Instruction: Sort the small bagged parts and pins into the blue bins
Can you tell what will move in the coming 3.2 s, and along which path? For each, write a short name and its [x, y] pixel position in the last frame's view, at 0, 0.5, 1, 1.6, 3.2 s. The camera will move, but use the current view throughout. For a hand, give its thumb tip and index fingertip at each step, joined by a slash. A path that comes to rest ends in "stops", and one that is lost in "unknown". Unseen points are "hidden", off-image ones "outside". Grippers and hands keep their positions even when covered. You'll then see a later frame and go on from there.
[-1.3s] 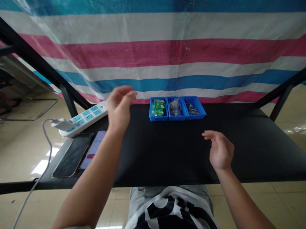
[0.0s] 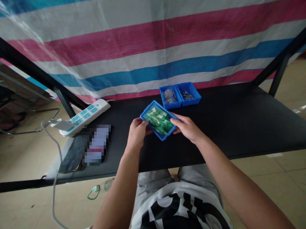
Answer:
blue plastic bin: [159, 120] [178, 112] [180, 110] [182, 110] [145, 101]
pile of small bagged parts and pins: [159, 120] [176, 118] [174, 126] [175, 130] [175, 130]
left hand: [147, 121]/[145, 119] [171, 115]/[164, 102] [170, 121]/[163, 102] [165, 116]/[167, 109] [136, 106]/[136, 105]
right hand: [170, 120]/[167, 114] [189, 113]/[186, 100] [190, 118]/[189, 101] [193, 119]/[194, 105] [199, 101]/[194, 98]

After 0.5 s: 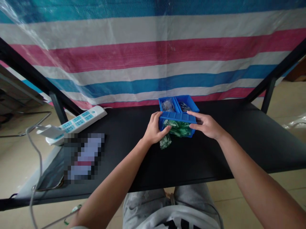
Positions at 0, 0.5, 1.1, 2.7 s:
blue plastic bin: [177, 123] [179, 122] [181, 122] [144, 111]
pile of small bagged parts and pins: [175, 130] [172, 138] [174, 142] [174, 142]
left hand: [170, 127]/[163, 113] [169, 133]/[163, 113] [164, 128]/[167, 120] [135, 115]/[135, 114]
right hand: [188, 126]/[185, 113] [190, 131]/[189, 114] [193, 132]/[194, 119] [199, 114]/[194, 111]

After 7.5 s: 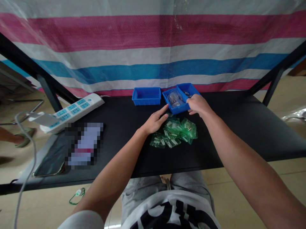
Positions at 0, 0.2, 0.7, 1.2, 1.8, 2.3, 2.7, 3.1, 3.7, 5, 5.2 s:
blue plastic bin: [175, 100] [177, 102] [176, 101] [171, 104] [166, 111] [164, 112] [164, 110] [171, 100] [170, 97] [164, 92] [167, 87]
left hand: [168, 115]/[169, 105] [166, 113]/[165, 104] [159, 104]/[159, 100] [159, 109]/[156, 107] [151, 125]/[152, 114] [148, 119]/[148, 105] [149, 118]/[148, 103] [157, 116]/[155, 105] [156, 103]/[157, 110] [147, 99]/[150, 108] [146, 97]/[152, 105]
right hand: [182, 98]/[185, 102] [187, 98]/[192, 100] [191, 101]/[193, 102] [188, 102]/[186, 97] [182, 115]/[181, 100] [181, 123]/[182, 103] [182, 121]/[183, 103] [187, 114]/[191, 96] [184, 109]/[183, 103] [173, 116]/[176, 96] [174, 103]/[174, 101]

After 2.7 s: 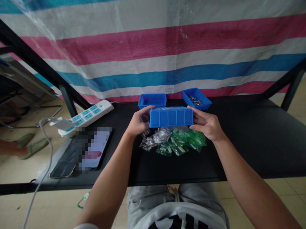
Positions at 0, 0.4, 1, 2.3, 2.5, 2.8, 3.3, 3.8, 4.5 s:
blue plastic bin: [171, 117] [178, 107] [178, 105] [171, 101] [173, 97] [189, 96] [176, 99] stops
left hand: [156, 124]/[155, 109] [164, 122]/[161, 111] [163, 109]/[164, 116] [154, 105]/[157, 114] [153, 103]/[159, 111] [149, 109]/[148, 102] [147, 113]/[146, 104] [145, 112]/[141, 99] [151, 113]/[151, 109]
right hand: [189, 128]/[190, 108] [195, 120]/[198, 102] [192, 115]/[190, 109] [181, 122]/[183, 102] [181, 108]/[181, 107] [196, 100]/[197, 99] [183, 104]/[184, 102] [186, 105]/[189, 96] unknown

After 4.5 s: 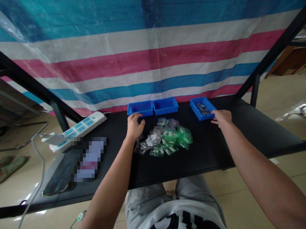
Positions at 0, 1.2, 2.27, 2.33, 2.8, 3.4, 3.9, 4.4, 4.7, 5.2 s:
blue plastic bin: hidden [172, 113] [152, 110] [153, 109] [200, 99] [198, 109] [187, 103] stops
pile of small bagged parts and pins: [165, 138] [165, 138] [165, 138] [165, 138] [165, 138] [165, 138] [165, 138] [159, 133] [159, 129] [157, 132]
left hand: [143, 120]/[143, 116] [173, 140]/[173, 130] [162, 128]/[162, 124] [161, 127]/[161, 123] [152, 122]/[153, 120] [133, 118]/[132, 116] [136, 119]/[129, 112] [159, 151]/[154, 120] [164, 138]/[160, 121] [151, 120]/[153, 121]

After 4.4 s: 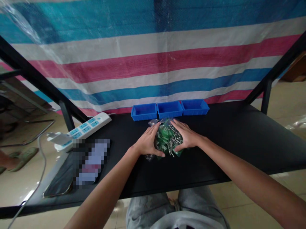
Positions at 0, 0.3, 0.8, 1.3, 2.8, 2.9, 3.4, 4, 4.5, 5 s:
pile of small bagged parts and pins: [166, 138] [166, 134] [166, 138] [165, 141] [173, 135] [173, 135] [173, 135] [176, 135] [173, 134] [169, 137]
left hand: [163, 157]/[159, 123] [169, 143]/[166, 124] [156, 123]/[158, 124] [151, 123]/[149, 127] [166, 140]/[161, 137] [164, 143]/[159, 138] [159, 180]/[157, 142] [165, 157]/[167, 125] [160, 130]/[155, 120] [160, 131]/[158, 126]
right hand: [175, 152]/[170, 122] [167, 139]/[165, 123] [160, 127]/[160, 122] [162, 126]/[169, 127] [179, 132]/[184, 132] [181, 129]/[183, 126] [186, 121]/[186, 120] [196, 119]/[195, 121] [197, 124]/[197, 124] [172, 129]/[169, 121]

